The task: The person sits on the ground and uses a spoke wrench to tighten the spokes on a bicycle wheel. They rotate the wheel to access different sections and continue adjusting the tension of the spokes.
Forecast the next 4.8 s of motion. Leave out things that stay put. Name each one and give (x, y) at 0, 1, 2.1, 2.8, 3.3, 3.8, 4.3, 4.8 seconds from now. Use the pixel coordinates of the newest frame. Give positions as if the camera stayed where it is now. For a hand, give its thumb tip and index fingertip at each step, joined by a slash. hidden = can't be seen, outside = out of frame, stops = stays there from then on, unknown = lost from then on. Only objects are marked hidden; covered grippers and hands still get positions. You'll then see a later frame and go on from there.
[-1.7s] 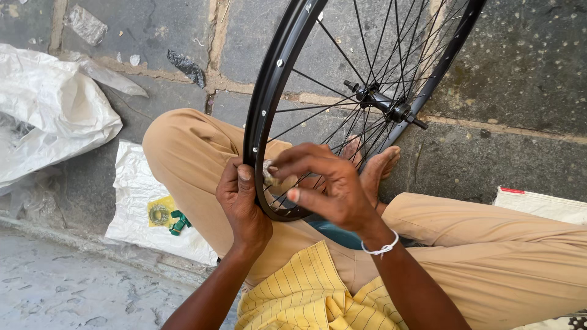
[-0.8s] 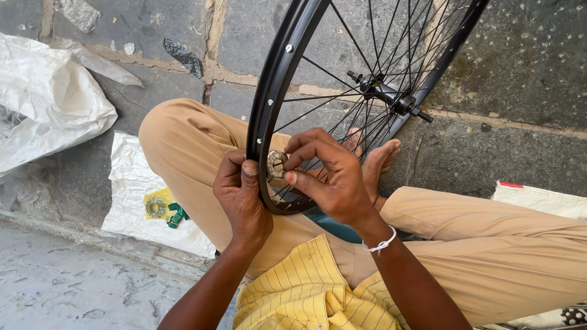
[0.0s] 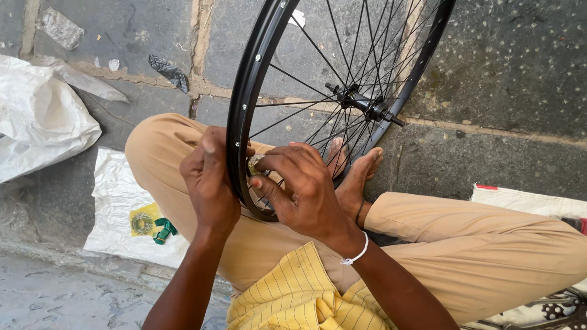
left hand: (209, 141)/(240, 153) (236, 168)/(242, 161) (234, 174)/(242, 160) (241, 166)/(244, 157) (234, 169)/(235, 158) (236, 167)/(249, 159) (239, 169)/(250, 160) (235, 162)/(244, 151)
right hand: (254, 182)/(263, 167) (259, 174)/(252, 149) (257, 167)/(259, 153) (262, 169)/(266, 156) (261, 168)/(265, 158) (260, 179)/(270, 152) (262, 176)/(273, 173) (260, 169)/(270, 162)

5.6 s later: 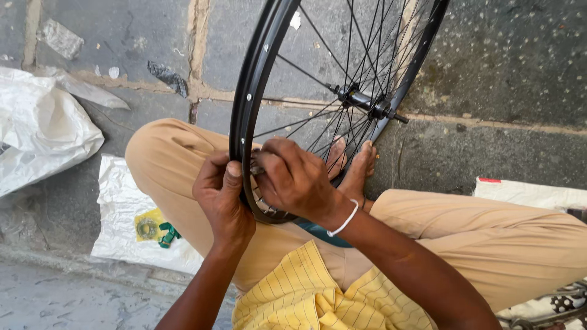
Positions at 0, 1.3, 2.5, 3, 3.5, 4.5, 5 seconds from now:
round metal spoke wrench: (257, 164) (260, 163) (262, 164) (266, 158) (278, 157) (279, 160) (275, 154)
left hand: (233, 163)/(239, 156) (229, 165)/(240, 154) (236, 171)/(244, 161) (244, 168)/(257, 155) (254, 168)/(270, 159) (254, 170)/(267, 157) (250, 167)/(266, 156)
right hand: (258, 166)/(260, 152) (264, 170)/(254, 139) (270, 171)/(259, 142) (315, 167)/(323, 149) (373, 150)/(376, 146) (376, 139)/(373, 130) (392, 138)/(392, 138)

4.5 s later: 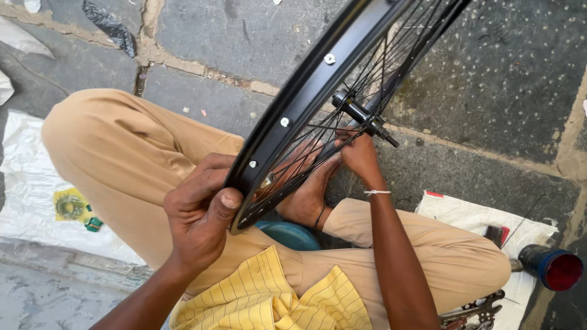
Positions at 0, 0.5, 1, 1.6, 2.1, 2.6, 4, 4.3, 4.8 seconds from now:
black spoked bicycle wheel: (354, 109) (351, 105) (342, 104) (334, 105) (336, 101) (339, 97) (360, 106) (360, 100) (364, 100)
round metal spoke wrench: (266, 182) (260, 174) (232, 168) (217, 177) (232, 172) (243, 169) (249, 168) (244, 166) (253, 166)
left hand: (236, 196)/(248, 174) (230, 191)/(247, 172) (198, 182)/(222, 157) (179, 187)/(205, 169) (197, 184)/(223, 160) (217, 179)/(237, 159) (211, 170)/(213, 152) (207, 168)/(212, 155) (214, 166)/(217, 157)
right hand: (340, 140)/(338, 130) (354, 140)/(353, 140) (361, 124)/(359, 120) (357, 123)/(353, 121) (348, 134)/(350, 132) (338, 137)/(336, 138) (250, 184)/(249, 153) (241, 193)/(240, 145) (258, 171)/(258, 144)

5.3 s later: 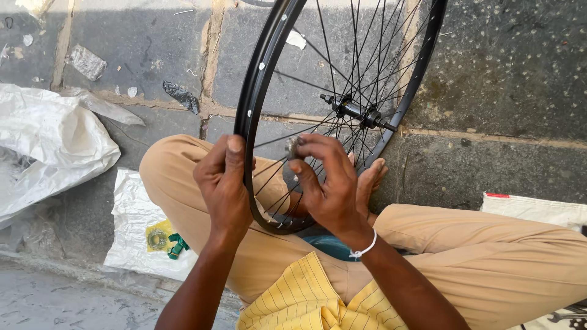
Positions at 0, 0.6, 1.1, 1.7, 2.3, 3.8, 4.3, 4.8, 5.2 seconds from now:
black spoked bicycle wheel: (351, 109) (359, 109) (357, 111) (356, 111) (356, 110) (340, 117) (342, 115) (342, 114) (338, 118)
round metal spoke wrench: (294, 148) (262, 170) (260, 173) (260, 175) (263, 172) (254, 186) (256, 184) (251, 182) (251, 186)
left hand: (234, 139)/(240, 168) (232, 171)/(243, 170) (232, 177)/(239, 172) (233, 175)/(240, 170) (236, 176)/(245, 170) (228, 182)/(240, 185) (227, 184)/(239, 185) (228, 184)/(238, 183) (212, 181)/(233, 174)
right hand: (287, 162)/(299, 146) (263, 183)/(269, 151) (263, 198)/(256, 160) (259, 190)/(255, 143) (267, 177)/(257, 141) (260, 199)/(269, 184) (257, 202)/(251, 159) (256, 196)/(263, 178) (252, 200)/(254, 182)

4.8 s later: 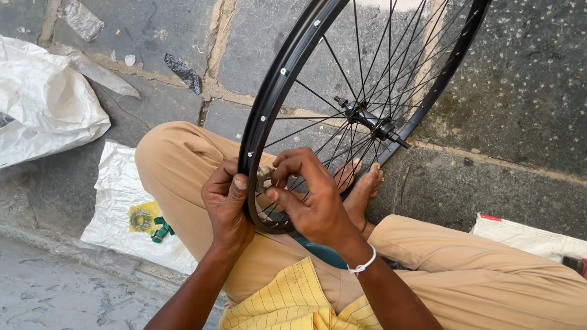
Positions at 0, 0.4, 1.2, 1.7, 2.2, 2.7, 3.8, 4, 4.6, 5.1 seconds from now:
round metal spoke wrench: (265, 178) (265, 181) (256, 170) (261, 174) (256, 172) (261, 166) (265, 168) (264, 173) (272, 172) (268, 177)
left hand: (240, 176)/(249, 176) (227, 173)/(247, 167) (230, 169)/(237, 165) (234, 176)/(240, 160) (231, 171)/(240, 164) (236, 172)/(243, 164) (242, 172)/(245, 165) (240, 170)/(243, 163) (247, 170)/(258, 183) (238, 172)/(249, 167)
right hand: (269, 192)/(277, 174) (264, 196)/(269, 177) (263, 180)/(261, 165) (266, 170)/(259, 150) (269, 197)/(260, 166) (261, 180)/(265, 148) (261, 177)/(259, 145) (261, 190)/(263, 166) (275, 195)/(274, 157) (270, 186)/(259, 157)

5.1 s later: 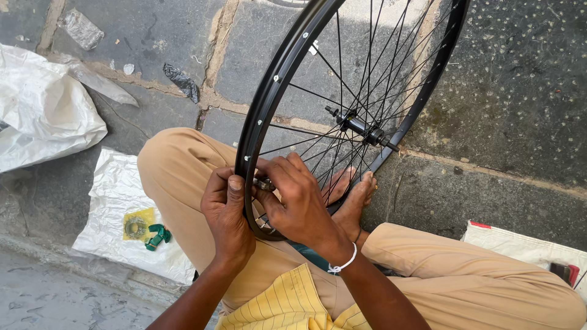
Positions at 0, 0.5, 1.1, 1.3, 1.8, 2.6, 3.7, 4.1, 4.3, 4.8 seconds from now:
round metal spoke wrench: (263, 183) (265, 178) (260, 180) (266, 184) (271, 184) (266, 178) (279, 191) (274, 180) stops
left hand: (234, 178)/(245, 174) (237, 178)/(249, 179) (232, 178)/(241, 174) (240, 178)/(251, 174) (244, 179)/(248, 176) (243, 182)/(252, 175) (262, 193)/(274, 182) (253, 177)/(263, 174) (250, 179)/(264, 172) (249, 185)/(265, 175)
right hand: (265, 192)/(255, 164) (270, 183)/(276, 169) (265, 196)/(259, 168) (269, 191)/(271, 177) (271, 203)/(268, 171) (271, 190)/(274, 178) (275, 191)/(288, 179) (271, 194)/(282, 178) (271, 197)/(284, 171) (272, 191)/(280, 183)

